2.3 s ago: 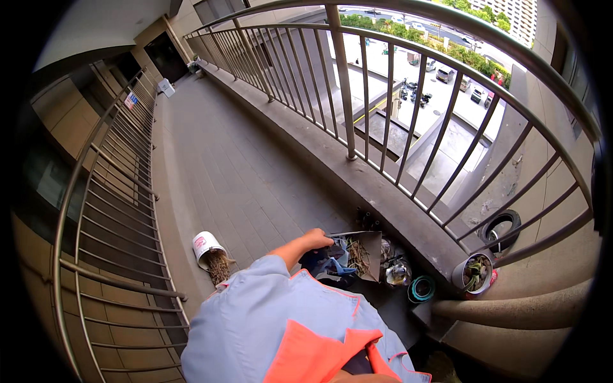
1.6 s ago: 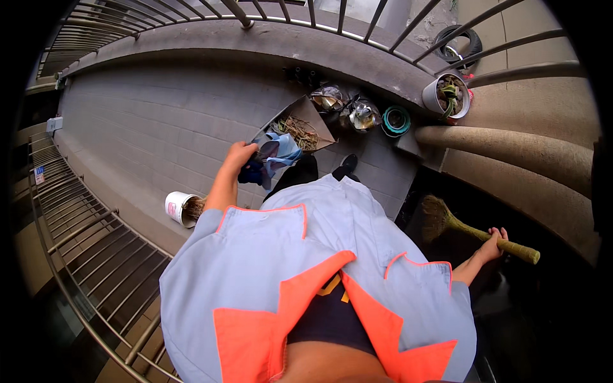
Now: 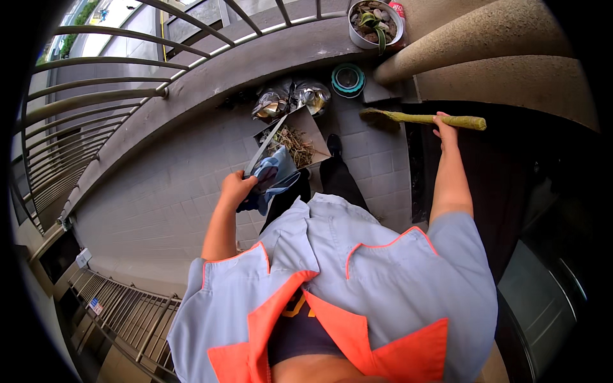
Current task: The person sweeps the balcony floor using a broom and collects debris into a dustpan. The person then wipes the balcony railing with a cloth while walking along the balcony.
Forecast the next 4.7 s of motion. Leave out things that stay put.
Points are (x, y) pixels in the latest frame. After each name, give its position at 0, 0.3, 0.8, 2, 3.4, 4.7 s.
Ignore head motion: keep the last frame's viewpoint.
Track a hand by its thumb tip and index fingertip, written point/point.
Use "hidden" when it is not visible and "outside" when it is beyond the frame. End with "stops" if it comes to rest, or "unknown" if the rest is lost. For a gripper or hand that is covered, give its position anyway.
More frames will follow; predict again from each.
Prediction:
straw broom with yellow handle: (414, 119) (423, 99) (423, 99) (423, 99) hidden hidden
long-handled metal dustpan with light blue bag: (292, 144) (330, 133) (356, 127) (370, 141) hidden hidden
dark blue cloth: (251, 199) (287, 182) (332, 171) (305, 141) hidden hidden
left hand: (253, 180)/(248, 181) (297, 162)/(289, 163) (367, 166)/(354, 159) (285, 132)/(291, 133) (206, 181)/(203, 176) (253, 188)/(253, 187)
right hand: (433, 116)/(436, 112) (429, 120)/(429, 115) (369, 152)/(366, 156) (389, 163)/(392, 162) unknown

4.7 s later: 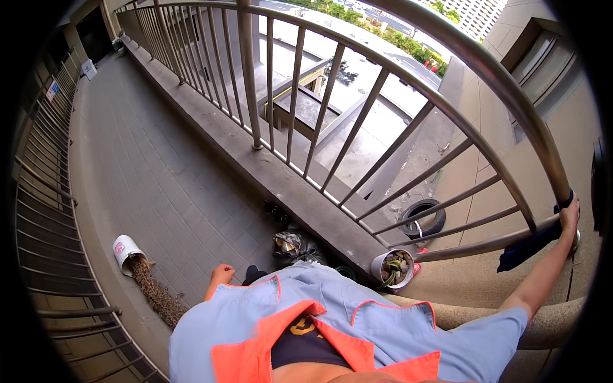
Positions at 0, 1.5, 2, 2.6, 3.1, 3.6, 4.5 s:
dark blue cloth: (536, 239) (404, 66) (334, 24) (243, 1) outside outside (160, 3)
left hand: (232, 271)/(230, 269) (196, 252)/(196, 251) (178, 262)/(179, 263) (163, 206)/(164, 207) (156, 179)/(157, 180) (144, 151)/(145, 153) (118, 137)/(120, 137)
right hand: (567, 200)/(572, 190) (430, 25)/outside outside outside outside outside outside

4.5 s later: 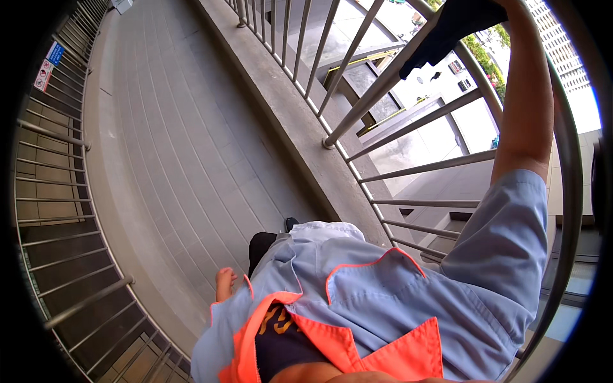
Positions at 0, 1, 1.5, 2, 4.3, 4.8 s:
dark blue cloth: (452, 27) outside outside outside outside outside
left hand: (230, 270)/(233, 270) (175, 141)/(176, 142) (157, 113)/(158, 115) (149, 80)/(151, 82) (137, 16)/(137, 17) (141, 11)/(140, 12)

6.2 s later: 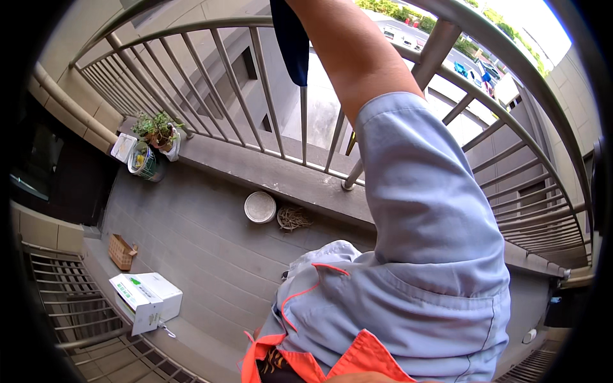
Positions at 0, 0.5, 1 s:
dark blue cloth: (291, 36) (207, 34) (163, 30)
left hand: (259, 324)/(260, 323) (203, 290)/(204, 289) (179, 273)/(181, 273)
right hand: outside outside (156, 8)/outside

